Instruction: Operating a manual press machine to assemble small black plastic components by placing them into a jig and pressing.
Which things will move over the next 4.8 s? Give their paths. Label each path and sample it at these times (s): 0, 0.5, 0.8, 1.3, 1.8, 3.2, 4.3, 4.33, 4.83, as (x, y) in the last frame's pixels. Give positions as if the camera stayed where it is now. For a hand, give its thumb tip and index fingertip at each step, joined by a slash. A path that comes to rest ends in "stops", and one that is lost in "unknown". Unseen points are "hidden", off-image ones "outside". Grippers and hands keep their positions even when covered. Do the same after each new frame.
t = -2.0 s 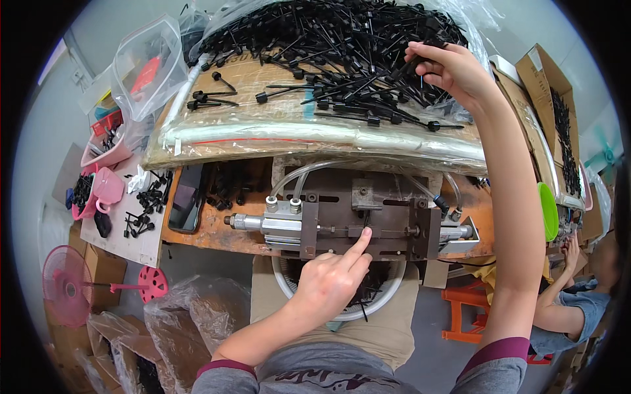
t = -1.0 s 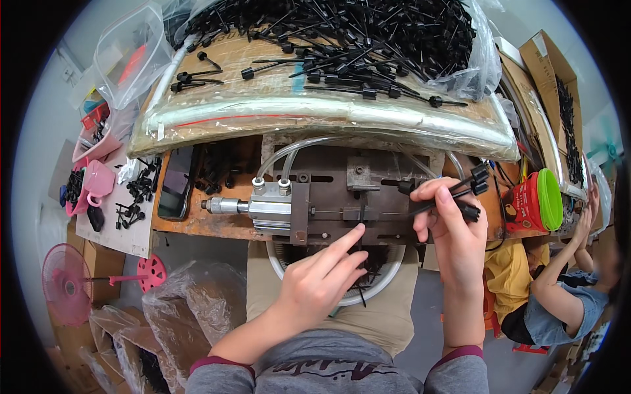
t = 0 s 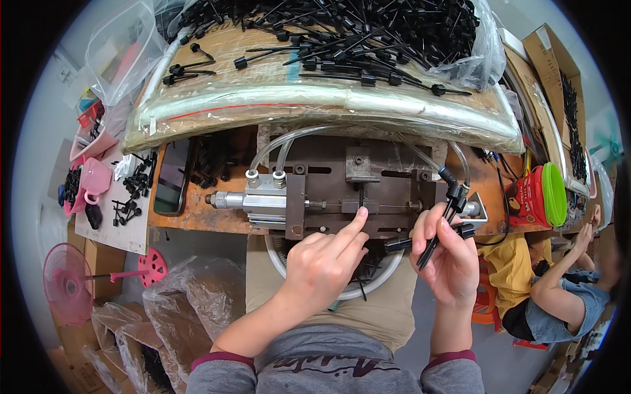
bunch of black plastic stems: (443, 225) (444, 233) (444, 241) (418, 257) (457, 231) (398, 280) (411, 278) (407, 280) hidden
black plastic stem with cap: hidden (362, 262) (357, 269) (318, 273) (296, 305) (330, 323) (352, 298) (347, 310) hidden
black plastic stem with cap: hidden hidden hidden hidden hidden (379, 280) (360, 216) (360, 216) hidden
left hand: (359, 252)/(359, 240) (346, 297)/(353, 278) (340, 305)/(347, 286) (350, 312)/(357, 256) (354, 304)/(359, 280) (373, 295)/(379, 274) (372, 284)/(376, 256) (378, 294)/(382, 264) (353, 261)/(357, 246)
right hand: (446, 216)/(433, 231) (447, 227)/(433, 241) (450, 234)/(436, 251) (425, 247)/(410, 264) (460, 227)/(440, 236) (396, 251)/(396, 229) (405, 251)/(415, 245) (403, 251)/(413, 245) (383, 283)/(432, 245)

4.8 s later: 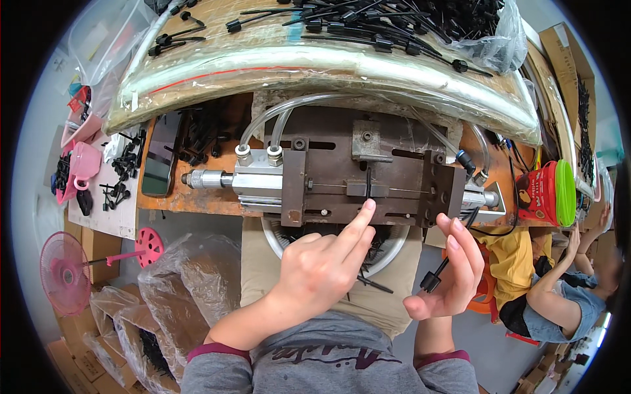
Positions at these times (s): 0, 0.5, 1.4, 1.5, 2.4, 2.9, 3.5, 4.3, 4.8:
black plastic stem with cap: hidden hidden (264, 285) (265, 285) hidden (312, 268) (140, 121) (351, 252) (364, 264)
black plastic stem with cap: (446, 259) (424, 233) (369, 180) (368, 181) hidden hidden hidden hidden hidden
left hand: (357, 248)/(362, 232) (359, 241)/(363, 226) (329, 293)/(330, 272) (329, 294)/(330, 276) unknown
right hand: (391, 278)/(449, 239) (397, 257)/(414, 244) (365, 240)/(367, 225) (365, 240)/(367, 224) (365, 264)/(365, 246) (369, 247)/(351, 229) (374, 252)/(364, 238) (383, 230)/(369, 218) (401, 223)/(383, 225)

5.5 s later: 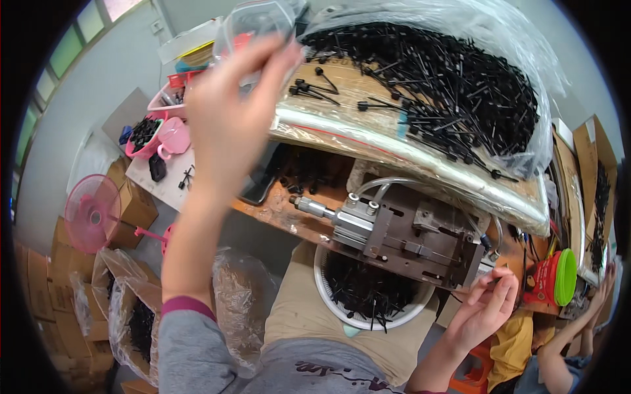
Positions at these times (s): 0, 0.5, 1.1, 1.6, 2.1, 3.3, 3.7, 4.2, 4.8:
black plastic stem with cap: hidden hidden (403, 260) (413, 296) (408, 300) (406, 299) (404, 260) (418, 243) (418, 241)
left hand: (293, 69)/(283, 56) (296, 86)/(298, 87) (391, 289)/(404, 265) (378, 329)/(391, 316) (376, 328)/(385, 317) (372, 327)/(386, 314) (387, 301)/(394, 284) (400, 285)/(405, 275) (400, 285)/(407, 274)
right hand: (510, 279)/(494, 275) (487, 296)/(474, 295) (445, 275)/(443, 263) (439, 274)/(424, 277) (431, 281)/(417, 283) (416, 291)/(409, 287) (432, 273)/(435, 261) (457, 132)/(448, 107) (456, 125)/(461, 112)

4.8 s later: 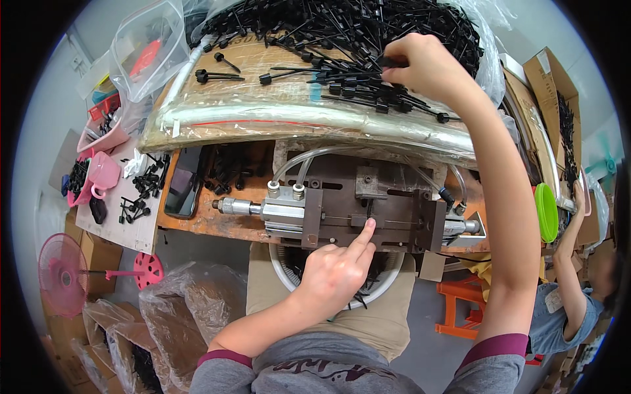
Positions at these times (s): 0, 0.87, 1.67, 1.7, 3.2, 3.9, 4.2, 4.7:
black plastic stem with cap: hidden (396, 254) (368, 226) (368, 224) hidden hidden hidden hidden
black plastic stem with cap: (392, 63) (460, 239) (455, 243) (455, 243) (432, 276) (394, 254) (371, 220) (368, 213)
left hand: (363, 263)/(366, 250) (363, 286)/(349, 209) (361, 292)/(366, 271) (360, 283)/(365, 264) (359, 268)/(366, 255) (361, 258)/(362, 241) (314, 101)/(317, 80) (328, 90)/(327, 76)
right hand: (386, 73)/(390, 58) (437, 262)/(439, 248) (452, 257)/(454, 237) (452, 258)/(454, 237) (424, 312)/(432, 241) (382, 280)/(391, 266) (368, 268)/(372, 259) (362, 261)/(368, 252)

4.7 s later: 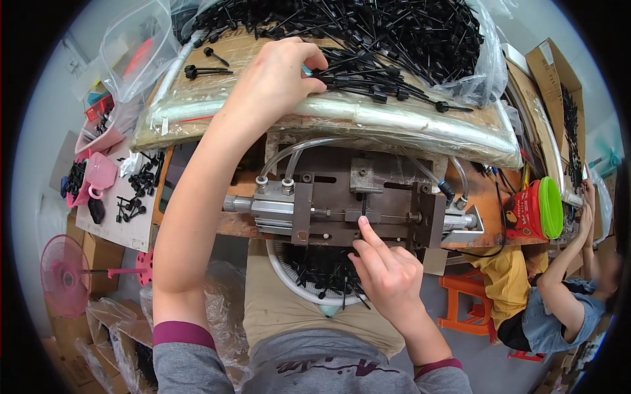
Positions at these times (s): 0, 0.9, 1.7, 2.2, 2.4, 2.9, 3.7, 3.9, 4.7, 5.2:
bunch of black plastic stems: hidden hidden hidden hidden hidden (350, 77) (441, 52) (459, 53) (412, 242) (435, 244)
black plastic stem with cap: (325, 76) (389, 233) (365, 207) (364, 206) hidden hidden hidden hidden hidden hidden
black plastic stem with cap: hidden hidden (328, 75) (317, 80) (329, 160) (369, 228) (366, 213) (365, 206) (363, 227) hidden
left hand: (319, 80)/(318, 65) (389, 198)/(397, 187) (316, 79)/(320, 65) (315, 128)/(320, 94) (318, 215)/(326, 178) (359, 282)/(364, 264) (360, 261)/(360, 249) (361, 257)/(361, 244) (363, 301)/(375, 283) (355, 264)/(361, 248)
right hand: (358, 256)/(363, 248) (385, 265)/(399, 242) (367, 266)/(365, 253) (370, 263)/(367, 252) (365, 241)/(370, 225) (362, 93)/(364, 68) (429, 51)/(426, 43) (453, 44)/(446, 46) (406, 232)/(398, 229) (426, 241)/(424, 236)

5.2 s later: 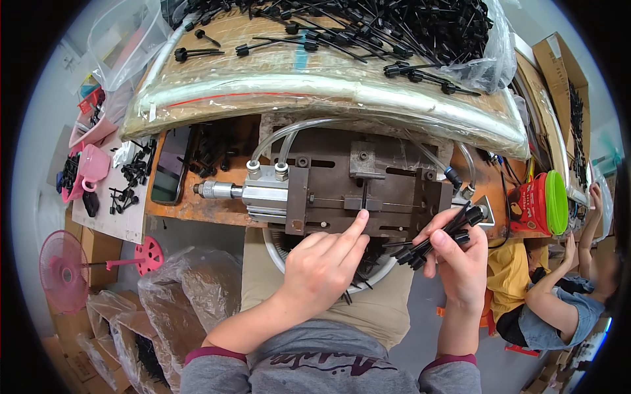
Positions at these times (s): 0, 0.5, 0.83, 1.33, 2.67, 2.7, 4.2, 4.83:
bunch of black plastic stems: (442, 236) (431, 243) (422, 241) (440, 247) (458, 268) (455, 268) (412, 288) (420, 285)
black plastic stem with cap: hidden hidden (372, 273) (364, 199) hidden hidden hidden hidden
left hand: (355, 255)/(361, 238) (363, 262)/(365, 241) (377, 291)/(393, 275) (353, 254)/(359, 239) (360, 251)/(363, 235) (360, 251)/(363, 235) (340, 301)/(347, 280) (320, 217)/(323, 167)
right hand: (432, 233)/(429, 228) (419, 236)/(421, 236) (395, 244)/(401, 241) (427, 239)/(429, 237) (436, 261)/(453, 252) (433, 263)/(452, 255) (393, 271)/(405, 272) (410, 260)/(418, 265)

